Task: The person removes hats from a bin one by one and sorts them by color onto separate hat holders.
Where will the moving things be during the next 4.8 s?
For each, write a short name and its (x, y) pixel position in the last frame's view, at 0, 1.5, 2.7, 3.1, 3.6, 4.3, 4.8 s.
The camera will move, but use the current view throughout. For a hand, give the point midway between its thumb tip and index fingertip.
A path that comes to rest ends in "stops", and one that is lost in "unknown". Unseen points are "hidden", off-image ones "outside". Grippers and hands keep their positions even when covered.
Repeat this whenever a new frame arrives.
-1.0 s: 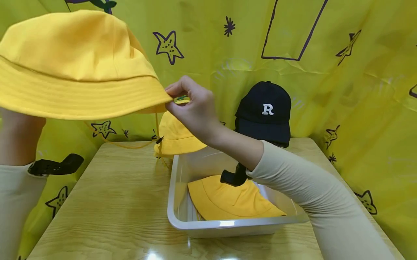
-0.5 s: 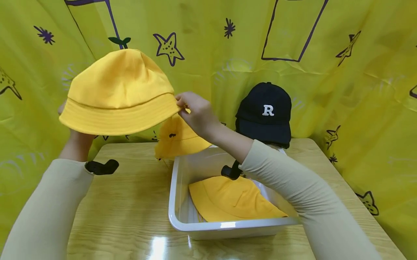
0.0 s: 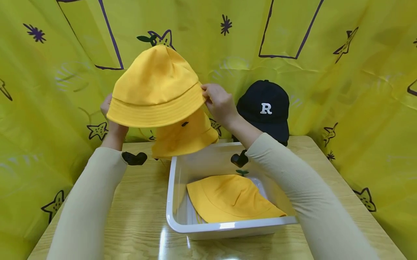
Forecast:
yellow bucket hat with green sprout: (157, 87) (181, 126) stops
left hand: (121, 99) (156, 143) (156, 145) (159, 143) (176, 151) (199, 197) (200, 206)
right hand: (207, 93) (216, 130) (222, 129) (222, 129) (220, 132) (213, 147) (214, 164)

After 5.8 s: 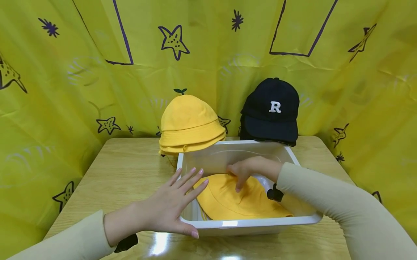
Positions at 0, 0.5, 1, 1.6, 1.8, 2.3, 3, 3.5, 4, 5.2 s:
yellow bucket hat with green sprout: (239, 199) (239, 200) (237, 199) (234, 192) (233, 188) (226, 171) (213, 147) (200, 139) (181, 89) (194, 66)
left hand: (207, 207) (207, 205) (206, 203) (198, 192) (193, 186) (197, 165) (184, 138) (169, 105) (140, 70) (140, 80)
right hand: (237, 185) (236, 188) (236, 183) (239, 172) (245, 165) (250, 138) (250, 123) (248, 118) (223, 136) (259, 49)

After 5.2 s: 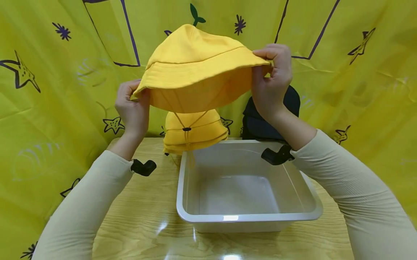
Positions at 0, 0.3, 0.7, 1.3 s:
yellow bucket hat with green sprout: (199, 69) (199, 77) (199, 79) (187, 69)
left hand: (147, 81) (150, 80) (160, 82) (146, 67)
right hand: (259, 52) (252, 47) (241, 51) (219, 77)

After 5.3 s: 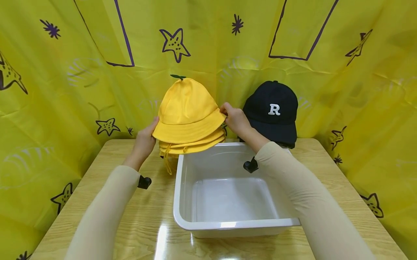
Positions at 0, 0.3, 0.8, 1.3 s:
yellow bucket hat with green sprout: (188, 112) (190, 118) (191, 123) (191, 121)
left hand: (161, 123) (162, 131) (167, 139) (167, 138)
right hand: (227, 113) (226, 122) (222, 128) (224, 127)

